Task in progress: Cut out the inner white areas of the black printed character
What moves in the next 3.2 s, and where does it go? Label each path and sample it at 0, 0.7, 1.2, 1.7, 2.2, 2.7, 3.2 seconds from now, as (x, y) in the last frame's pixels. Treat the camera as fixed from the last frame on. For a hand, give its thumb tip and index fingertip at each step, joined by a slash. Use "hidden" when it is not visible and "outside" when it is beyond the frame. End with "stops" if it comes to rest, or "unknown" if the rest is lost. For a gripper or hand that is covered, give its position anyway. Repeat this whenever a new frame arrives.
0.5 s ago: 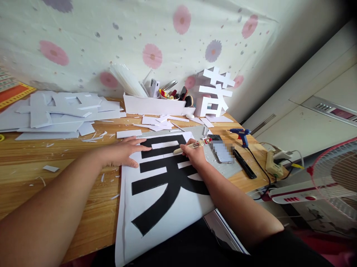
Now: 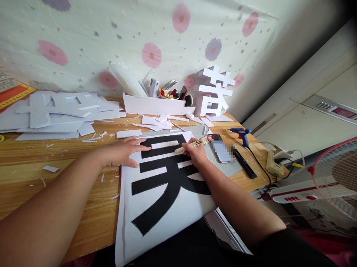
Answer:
cream multicolor ballpoint pen: (192, 145) (161, 146) (166, 145) (178, 142) (184, 141) (188, 139) (199, 137)
paper with black printed character: (163, 185) (163, 185) (163, 185) (163, 185) (163, 185) (163, 185) (171, 177)
left hand: (134, 165)/(148, 150) (136, 167)/(150, 148) (136, 166)/(149, 147) (135, 165)/(147, 146) (137, 164)/(151, 152) (171, 178)/(175, 157) (172, 189)/(171, 162)
right hand: (182, 144)/(188, 148) (147, 149)/(156, 150) (153, 148)/(161, 149) (165, 146)/(172, 147) (175, 139)/(181, 143) (178, 135)/(183, 140) (189, 133)/(189, 134)

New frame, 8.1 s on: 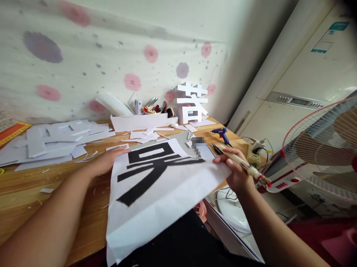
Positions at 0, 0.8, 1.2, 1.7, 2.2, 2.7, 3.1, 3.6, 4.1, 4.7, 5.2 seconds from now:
cream multicolor ballpoint pen: (245, 166) (204, 178) (197, 176) (189, 187) (193, 189) (191, 204) (189, 205) (187, 197) (191, 197) (190, 199) (189, 201)
paper with black printed character: (158, 176) (149, 174) (147, 171) (104, 155) (65, 142) (33, 146) stops
white foam board sheet: (177, 150) (177, 150) (177, 150) (177, 150) (177, 150) (150, 189) (151, 188) (143, 181) stops
left hand: (128, 156)/(129, 152) (108, 137)/(104, 130) (116, 145)/(115, 143) unknown
right hand: (226, 160)/(225, 151) (194, 176)/(194, 168) (189, 172)/(187, 165) (184, 189)/(179, 175) (185, 186)/(180, 176) (180, 215)/(176, 194) (176, 216)/(176, 192) (177, 211)/(176, 192) (179, 210)/(179, 194) (180, 210)/(179, 194) (177, 214)/(179, 191)

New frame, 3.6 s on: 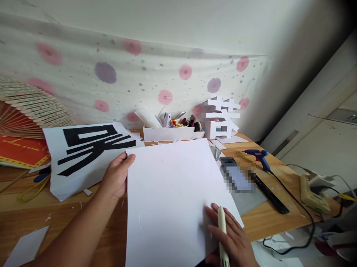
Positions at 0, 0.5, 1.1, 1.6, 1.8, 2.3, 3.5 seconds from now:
cream multicolor ballpoint pen: (223, 241) (227, 242) (227, 245) (228, 250) (242, 236) (238, 215) (240, 221)
left hand: (140, 154)/(138, 154) (139, 163)/(139, 157) (135, 161)/(137, 159) (144, 160)/(140, 159) (141, 157)/(140, 159) (130, 152)/(137, 156) (139, 174)/(139, 158)
right hand: (209, 256)/(208, 228) (211, 256)/(212, 232) (212, 255)/(212, 233) (211, 263)/(213, 229) (223, 223)/(232, 206) (221, 204)/(229, 195) (224, 206)/(232, 197)

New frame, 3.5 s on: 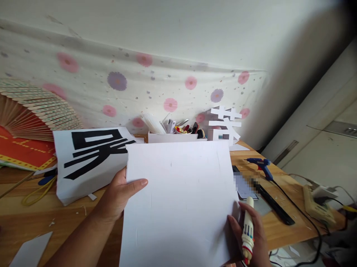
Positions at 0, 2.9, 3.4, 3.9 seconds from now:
cream multicolor ballpoint pen: (248, 231) hidden hidden (319, 257)
paper with black printed character: (94, 154) hidden hidden (197, 212)
white foam board sheet: (180, 204) (186, 233) stops
left hand: (152, 178)/(149, 162) (186, 195)/(188, 190) (168, 171)/(168, 165) unknown

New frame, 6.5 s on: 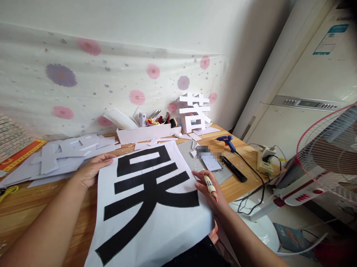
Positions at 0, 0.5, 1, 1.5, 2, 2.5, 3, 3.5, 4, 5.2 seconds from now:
cream multicolor ballpoint pen: (211, 188) (212, 194) (209, 229) (214, 231) (220, 211) (221, 193) (181, 219) (177, 211) (175, 221) (175, 210)
paper with black printed character: (150, 193) (165, 193) (166, 194) (168, 196) (164, 188) (163, 189) (160, 189) stops
white foam board sheet: (183, 159) (188, 163) (134, 261) stops
left hand: (119, 162)/(115, 157) (140, 161)/(135, 163) (140, 160)/(138, 158) (146, 177)/(153, 174) (137, 216)/(148, 212) (146, 216)/(144, 223) (146, 230)/(142, 240) (135, 251)/(139, 251) (136, 261)/(139, 250) (136, 239)/(140, 222)
right hand: (196, 183)/(201, 176) (202, 197)/(199, 183) (203, 223)/(193, 219) (204, 228)/(195, 221) (200, 205)/(201, 199) (203, 195)/(204, 181) (169, 219)/(167, 206) (172, 208)/(166, 206) (171, 217)/(165, 215) (174, 209)/(167, 206)

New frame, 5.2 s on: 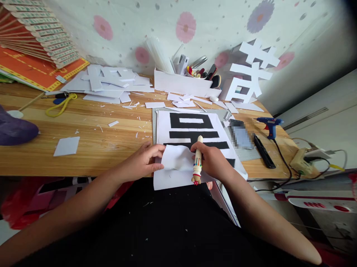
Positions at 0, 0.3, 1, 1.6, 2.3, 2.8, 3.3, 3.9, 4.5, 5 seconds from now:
cream multicolor ballpoint pen: (198, 160) (199, 154) (199, 163) (209, 188) (207, 175) (206, 177) (208, 176) (210, 148) (227, 176) (222, 183)
paper with black printed character: (190, 138) (190, 137) (190, 139) (194, 146) (193, 150) stops
left hand: (165, 165)/(167, 156) (164, 159)/(166, 142) (166, 168)/(169, 153) (160, 191)/(170, 176) (164, 183)/(172, 176) (186, 137)/(188, 123) (186, 133)/(190, 125) (187, 136)/(190, 124) (187, 137)/(189, 124) (187, 138)/(193, 120)
right hand: (197, 159)/(191, 154) (199, 153)/(194, 148) (199, 161)/(192, 155) (198, 185)/(197, 177) (199, 176)/(198, 162) (196, 180)/(196, 163) (198, 181)/(197, 163) (202, 151)/(203, 139) (216, 177)/(216, 162) (211, 182)/(212, 171)

